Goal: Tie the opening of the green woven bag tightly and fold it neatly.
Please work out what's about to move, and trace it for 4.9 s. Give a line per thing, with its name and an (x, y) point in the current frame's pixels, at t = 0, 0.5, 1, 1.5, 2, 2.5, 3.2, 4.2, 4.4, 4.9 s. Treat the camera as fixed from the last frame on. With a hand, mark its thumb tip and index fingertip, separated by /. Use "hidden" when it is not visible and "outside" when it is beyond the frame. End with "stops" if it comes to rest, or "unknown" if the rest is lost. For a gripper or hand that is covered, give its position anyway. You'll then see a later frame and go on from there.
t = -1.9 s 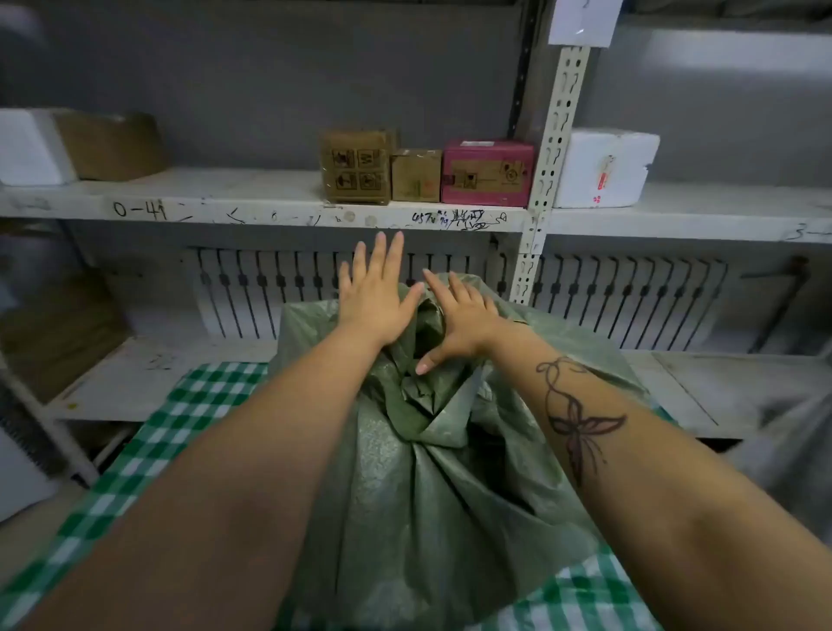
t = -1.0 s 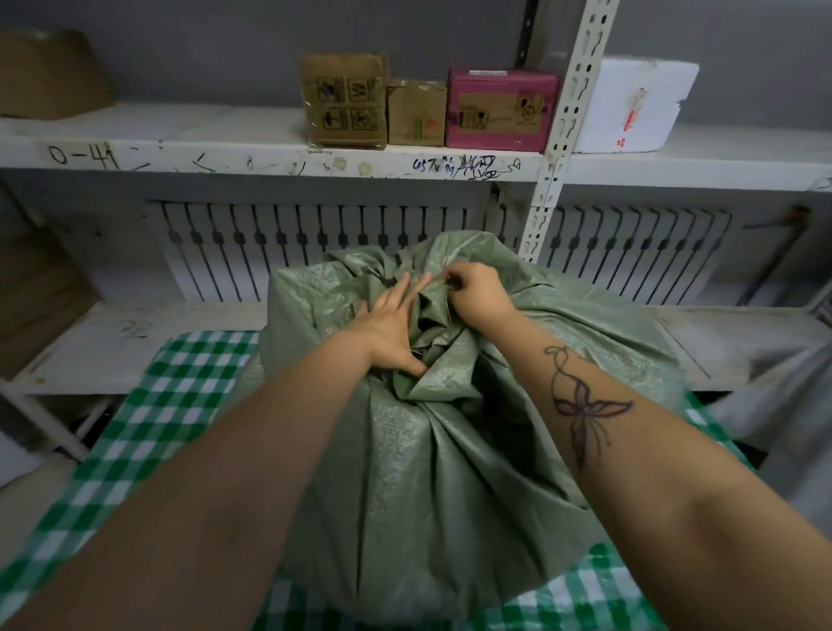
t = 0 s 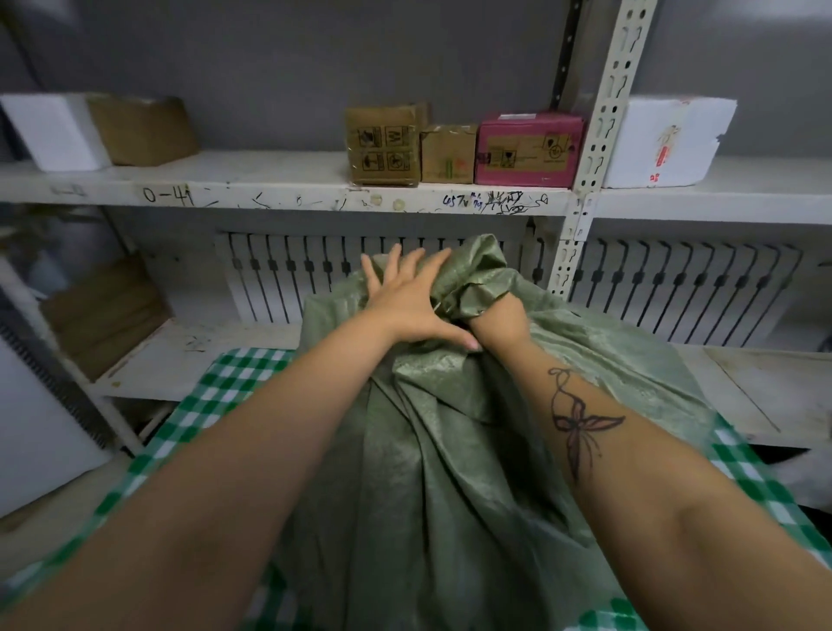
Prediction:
green woven bag: (455, 449) (465, 433) (452, 420) (459, 420) (491, 344) (510, 375) (499, 375) (557, 263) (538, 269) (480, 263)
left hand: (476, 345)/(448, 246) (495, 349)/(439, 254) (470, 294)/(464, 282) (474, 268)/(474, 252) (499, 163)/(497, 125) (575, 269)/(503, 175) (526, 223)/(515, 209) (479, 104)/(463, 105) (448, 104)/(475, 135) (410, 112)/(418, 122)
right hand: (464, 297)/(467, 299) (462, 285)/(477, 275) (529, 297)/(542, 276) (576, 288)/(582, 308) (644, 157)/(641, 176) (549, 190)/(559, 205) (639, 210)/(632, 176) outside (555, 26)/outside (427, 77)/(415, 80)

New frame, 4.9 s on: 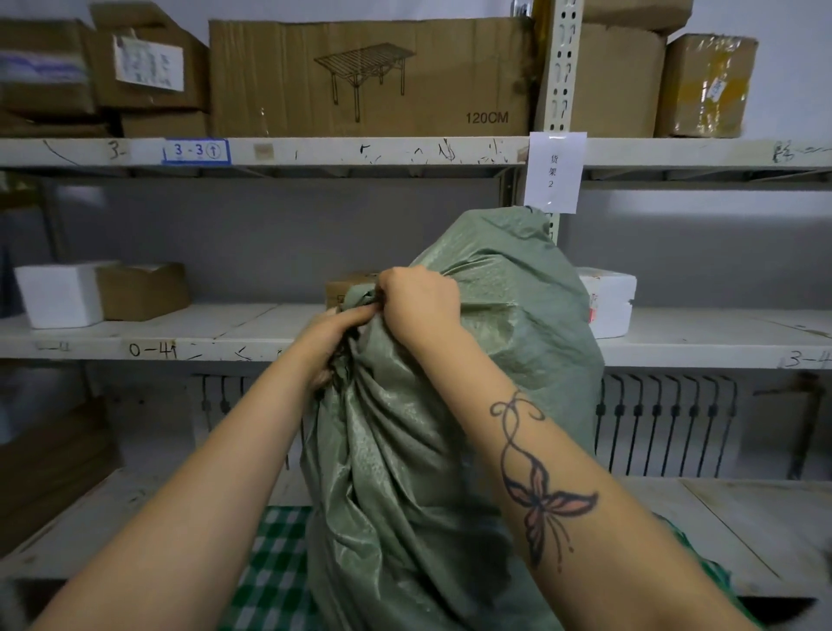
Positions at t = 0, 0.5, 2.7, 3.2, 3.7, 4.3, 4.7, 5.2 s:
green woven bag: (442, 429) (432, 431) (453, 479) (442, 504) (429, 551) (446, 533) (441, 584) (452, 595)
left hand: (380, 309)/(386, 313) (348, 328)/(347, 320) unknown
right hand: (391, 291)/(383, 289) (476, 284)/(507, 258) (425, 315)/(432, 320) (387, 370)/(386, 371) (359, 431)/(362, 438) (332, 491)/(341, 500) (417, 461)/(445, 429) (453, 477)/(467, 491)

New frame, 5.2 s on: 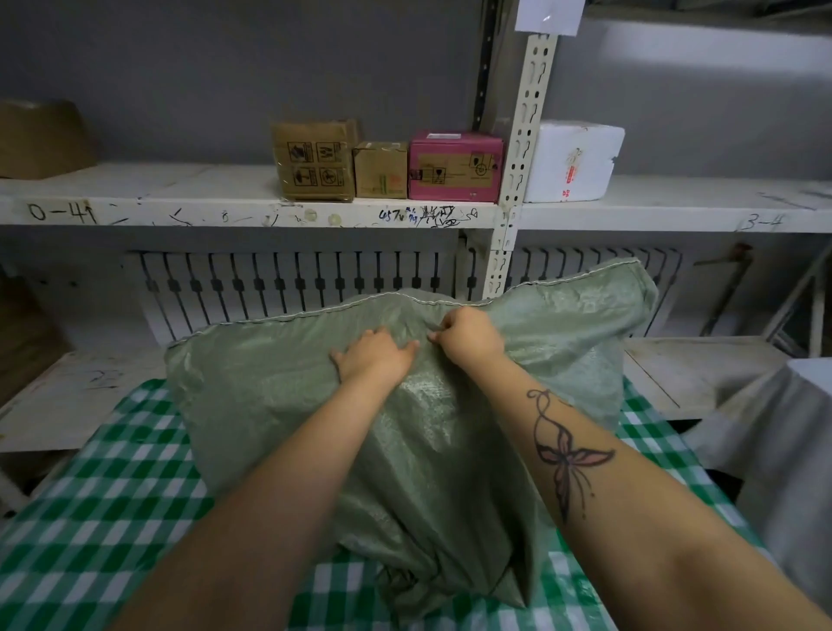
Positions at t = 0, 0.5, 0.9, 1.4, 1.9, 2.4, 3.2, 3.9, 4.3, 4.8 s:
green woven bag: (429, 429) (419, 425) (413, 422) (411, 424) (411, 393) (410, 420) (410, 404) (418, 408) (414, 387) (419, 409)
left hand: (414, 336)/(382, 329) (378, 317)/(386, 312) (406, 334)/(392, 285) (378, 315)/(389, 316) (363, 252)/(385, 243) (410, 305)/(403, 306) (365, 251)/(376, 250) (391, 266)/(394, 266) (397, 239)/(400, 236) (452, 304)/(446, 285)
right hand: (429, 332)/(444, 343) (419, 340)/(444, 281) (447, 307)/(429, 308) (466, 326)/(448, 302) (492, 260)/(479, 255) (477, 305)/(466, 306) (466, 282)/(449, 282) (508, 287)/(499, 282) (510, 270)/(494, 265) (462, 292)/(441, 281)

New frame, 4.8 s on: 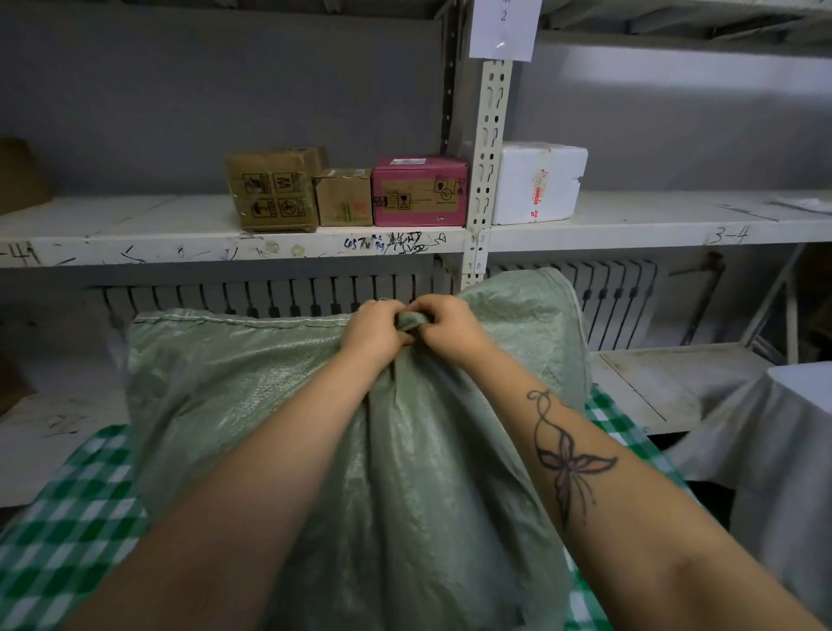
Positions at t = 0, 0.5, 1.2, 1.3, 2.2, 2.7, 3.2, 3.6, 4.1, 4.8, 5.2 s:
green woven bag: (383, 455) (387, 432) (392, 458) (391, 458) (371, 470) (361, 444) (354, 433) (360, 450) (364, 455) (367, 412) (374, 424)
left hand: (416, 338)/(409, 318) (359, 271)/(377, 258) (422, 349)/(411, 327) (420, 348)/(409, 327) (339, 362)/(343, 312) (296, 271)/(300, 281) (289, 256)/(296, 260) (349, 289)/(353, 294) (345, 332)/(325, 312) (337, 247)/(342, 242) (379, 264)/(372, 260)
right hand: (424, 327)/(402, 316) (483, 276)/(467, 276) (458, 314)/(462, 268) (469, 326)/(476, 262) (435, 341)/(416, 331) (432, 305)/(411, 281) (432, 280)/(413, 255) (375, 346)/(364, 256) (385, 311)/(381, 307) (417, 267)/(406, 243) (358, 320)/(371, 263)

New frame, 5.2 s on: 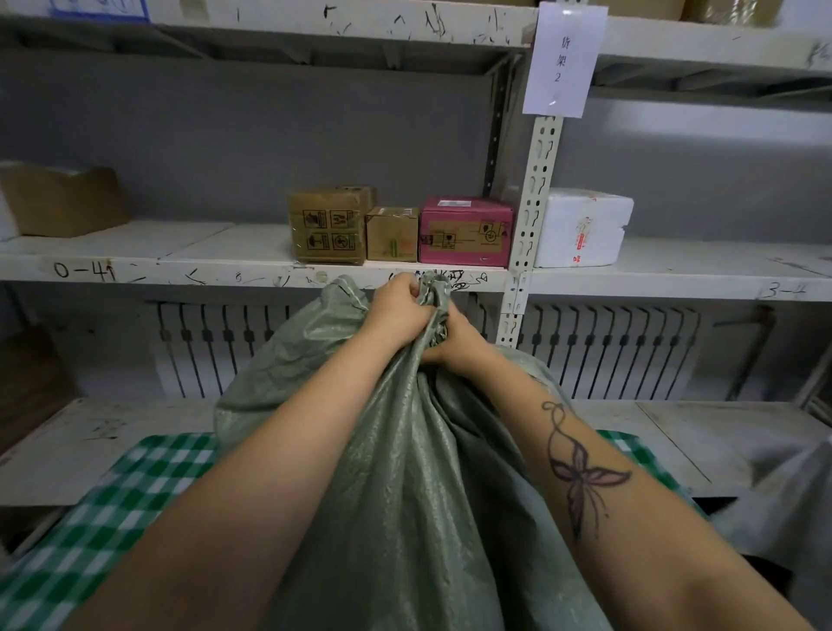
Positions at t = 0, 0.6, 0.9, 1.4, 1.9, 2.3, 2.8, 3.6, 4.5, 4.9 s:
green woven bag: (416, 462) (416, 464) (424, 479) (423, 487) (429, 490) (425, 482) (420, 487) (417, 488) (415, 494) (413, 506)
left hand: (431, 304)/(425, 300) (415, 329)/(406, 305) (392, 317)/(402, 290) (456, 382)/(404, 303) (417, 334)/(407, 330) (422, 314)/(402, 295) (435, 382)/(422, 251) (410, 337)/(418, 317) (409, 387)/(424, 310) (403, 364)/(420, 351)
right hand: (407, 356)/(421, 302) (449, 306)/(432, 287) (444, 299)/(432, 280) (441, 316)/(429, 317) (439, 389)/(445, 340) (427, 341)/(491, 253) (435, 370)/(429, 345) (454, 359)/(441, 327) (456, 379)/(434, 353) (430, 418)/(435, 331)

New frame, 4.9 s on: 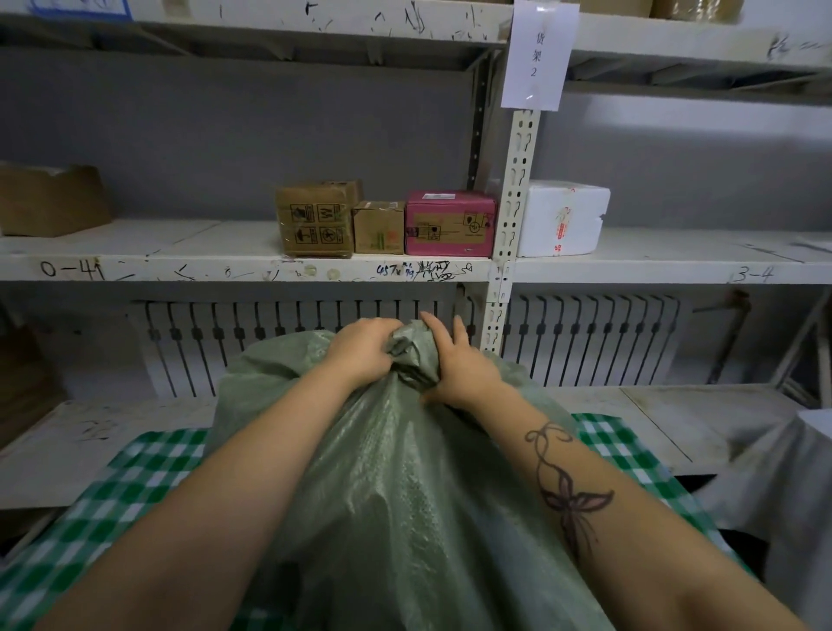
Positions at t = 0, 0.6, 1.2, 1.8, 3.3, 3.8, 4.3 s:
green woven bag: (403, 481) (408, 476) (413, 458) (403, 468) (418, 491) (412, 487) (407, 472)
left hand: (391, 348)/(406, 336) (350, 343)/(372, 314) (362, 320)/(384, 291) (413, 346)/(408, 343) (343, 324)/(355, 331) (433, 331)/(406, 294) (437, 351)/(410, 276)
right hand: (418, 399)/(421, 317) (445, 335)/(430, 324) (453, 325)/(442, 306) (409, 320)/(415, 308) (411, 329)/(416, 312) (415, 344)/(406, 348) (431, 335)/(444, 313)

